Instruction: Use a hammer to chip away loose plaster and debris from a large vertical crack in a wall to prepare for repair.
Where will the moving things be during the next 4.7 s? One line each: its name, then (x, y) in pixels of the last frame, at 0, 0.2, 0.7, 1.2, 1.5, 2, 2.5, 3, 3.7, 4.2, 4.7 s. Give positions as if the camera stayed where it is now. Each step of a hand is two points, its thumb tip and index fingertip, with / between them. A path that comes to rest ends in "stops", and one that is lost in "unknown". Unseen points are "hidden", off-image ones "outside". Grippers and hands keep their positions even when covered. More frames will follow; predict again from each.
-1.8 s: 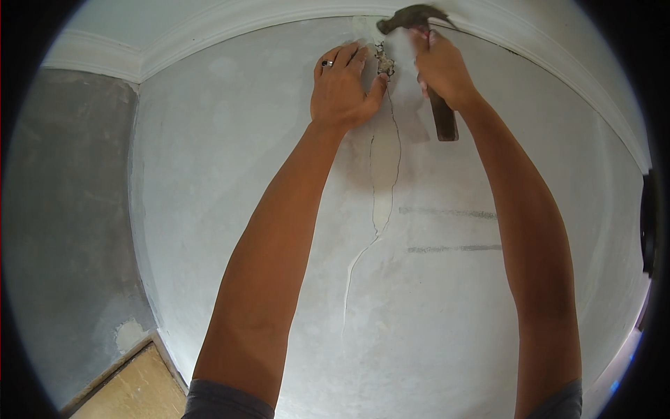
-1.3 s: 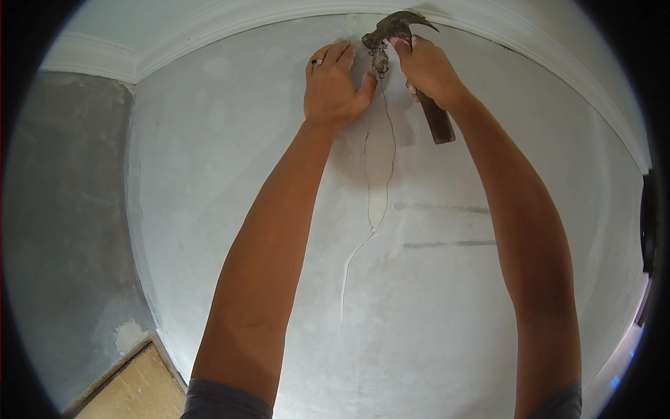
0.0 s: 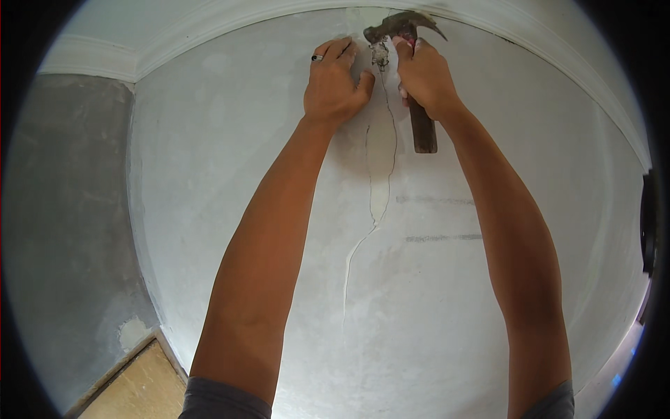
claw hammer with dark wooden handle: (414, 75) (410, 78) (417, 69) (423, 82) (426, 100) (433, 106) (425, 120) (429, 119) (428, 128) (424, 116) (425, 100)
left hand: (365, 72)/(354, 46) (364, 72)/(352, 46) (365, 73)/(352, 46) (354, 85)/(351, 56) (356, 89)/(355, 60) (356, 95)/(364, 68) (355, 105)/(361, 76) (348, 100)/(350, 75) (355, 106)/(361, 82) (353, 105)/(357, 78) (350, 104)/(353, 76)
right hand: (392, 41)/(400, 63) (392, 39)/(400, 60) (390, 36)/(399, 56) (400, 45)/(406, 66) (406, 63)/(412, 86) (416, 69)/(417, 90) (409, 83)/(417, 105) (412, 82)/(413, 104) (411, 91)/(414, 113) (401, 83)/(412, 104) (400, 69)/(412, 85)

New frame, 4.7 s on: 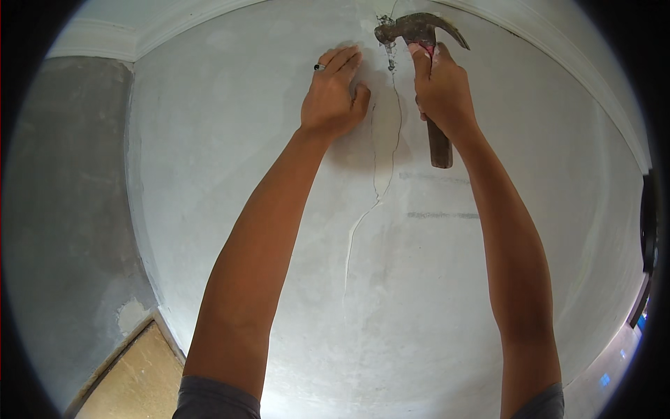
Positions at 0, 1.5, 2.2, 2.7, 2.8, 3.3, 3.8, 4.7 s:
claw hammer with dark wooden handle: (430, 83) (433, 89) (434, 76) (432, 76) (437, 73) (454, 59) (449, 54) (426, 54)
right hand: (408, 51)/(417, 67) (418, 53)/(422, 75) (417, 40)/(421, 59) (418, 38)/(421, 56) (418, 40)/(421, 59) (435, 25)/(441, 43) (428, 32)/(451, 36) (398, 28)/(425, 34)

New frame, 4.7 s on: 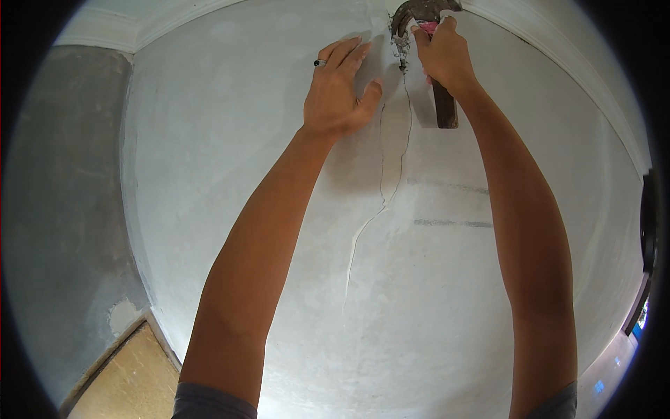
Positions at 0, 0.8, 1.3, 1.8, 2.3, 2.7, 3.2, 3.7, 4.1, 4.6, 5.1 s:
claw hammer with dark wooden handle: (437, 57) (428, 56) (431, 75) (433, 84) (435, 84) (429, 86) (430, 91) (443, 100) (430, 96) (441, 85) (445, 87)
right hand: (410, 28)/(436, 36) (406, 30)/(434, 35) (409, 49)/(434, 57) (408, 59)/(434, 65) (412, 54)/(437, 64) (406, 55)/(433, 61) (408, 64)/(432, 69) (419, 64)/(445, 77) (410, 68)/(433, 76) (416, 54)/(443, 64) (415, 59)/(444, 69)

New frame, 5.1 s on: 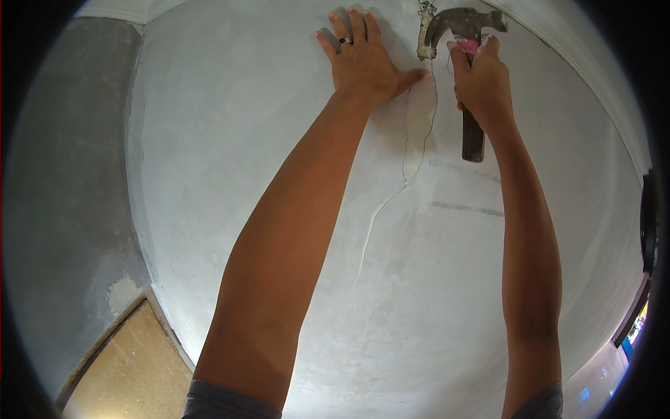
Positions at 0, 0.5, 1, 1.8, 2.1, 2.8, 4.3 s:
claw hammer with dark wooden handle: (470, 76) (456, 80) (456, 80) (480, 76) (496, 83) (512, 100) (529, 116)
right hand: (443, 45)/(470, 59) (432, 49)/(459, 58) (435, 55)/(458, 59) (461, 44)/(483, 58) (481, 48)/(501, 65) (503, 65)/(517, 82) (521, 82)/(533, 99)

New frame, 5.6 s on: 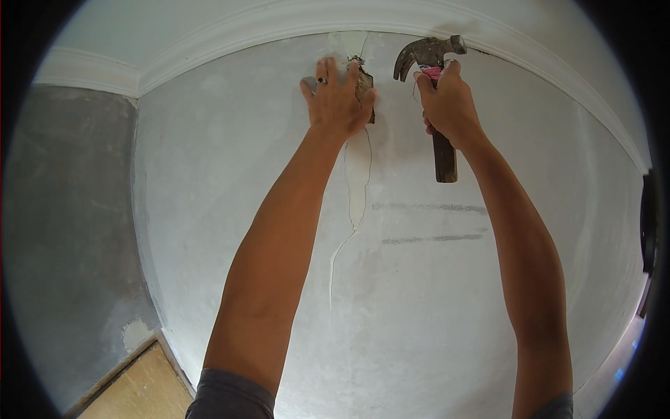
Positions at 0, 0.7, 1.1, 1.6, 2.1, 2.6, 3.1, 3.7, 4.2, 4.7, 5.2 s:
claw hammer with dark wooden handle: (438, 102) (424, 93) (383, 64) (385, 65) (388, 62) (385, 63) (390, 58) (394, 63) (396, 72) (395, 68) (401, 67)
left hand: (369, 90)/(349, 62) (359, 90)/(346, 62) (333, 89)/(319, 62) (332, 90)/(317, 61) (332, 89)/(316, 59) stops
right hand: (415, 75)/(437, 81) (400, 65)/(422, 74) (360, 46)/(383, 49) (364, 39)/(388, 37) (360, 42)/(382, 38) (361, 39)/(385, 37) (361, 41)/(384, 39) (365, 44)/(388, 43) (369, 51)/(392, 49) (366, 52)/(387, 40) (373, 53)/(394, 42)

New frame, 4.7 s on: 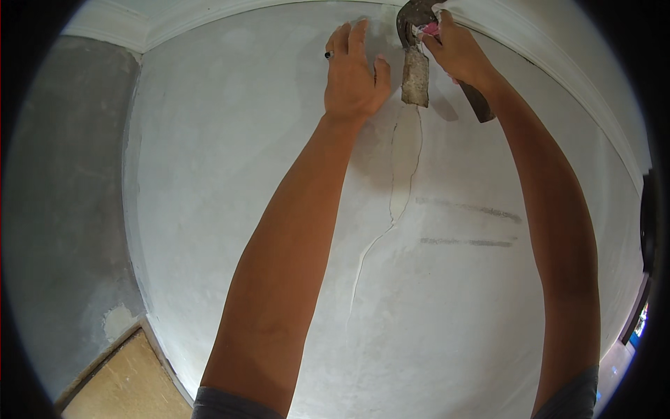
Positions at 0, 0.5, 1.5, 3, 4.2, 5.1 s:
claw hammer with dark wooden handle: (447, 56) (453, 56) (503, 81) (458, 78) (453, 52) (454, 58)
left hand: (380, 60)/(363, 21) (384, 61)/(367, 21) (412, 78)/(405, 43) (385, 60)/(376, 27) (384, 57)/(369, 22) (384, 59)/(368, 23)
right hand: (421, 33)/(442, 26) (428, 35)/(448, 30) (473, 49)/(479, 61) (446, 45)/(445, 60) (440, 13)/(440, 26) (426, 23)/(433, 36)

